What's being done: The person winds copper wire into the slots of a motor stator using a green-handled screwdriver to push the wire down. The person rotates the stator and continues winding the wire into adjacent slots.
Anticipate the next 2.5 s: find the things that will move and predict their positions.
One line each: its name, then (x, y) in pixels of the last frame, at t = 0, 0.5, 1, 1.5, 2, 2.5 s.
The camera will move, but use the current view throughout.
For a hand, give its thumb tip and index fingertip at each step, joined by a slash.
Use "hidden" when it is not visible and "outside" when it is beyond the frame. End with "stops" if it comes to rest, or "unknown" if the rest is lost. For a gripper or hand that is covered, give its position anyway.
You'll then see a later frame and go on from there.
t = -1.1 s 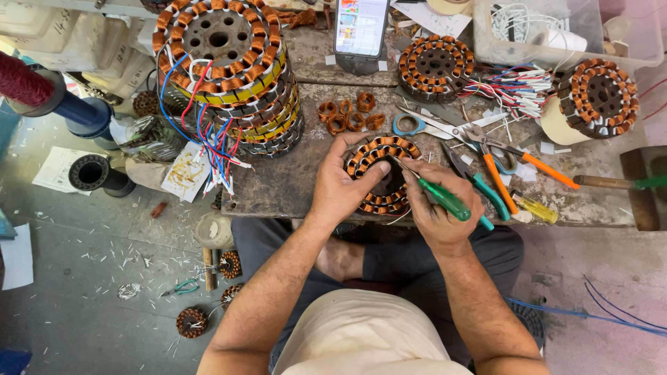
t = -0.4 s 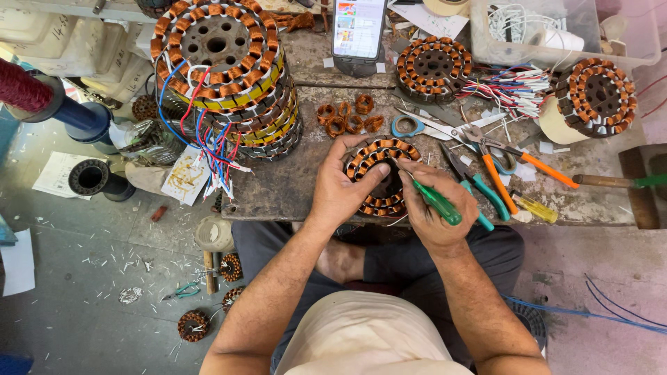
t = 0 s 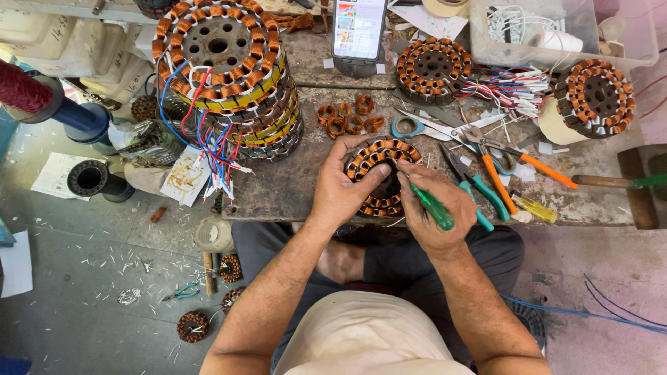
green-handled screwdriver: (425, 200) (415, 203) (418, 202) (411, 211) (409, 202) (430, 181)
right hand: (399, 176)/(418, 175) (393, 177)/(406, 174) (394, 174)/(408, 174) (390, 181)/(401, 183) (387, 175)/(398, 173) (402, 167)/(419, 160)

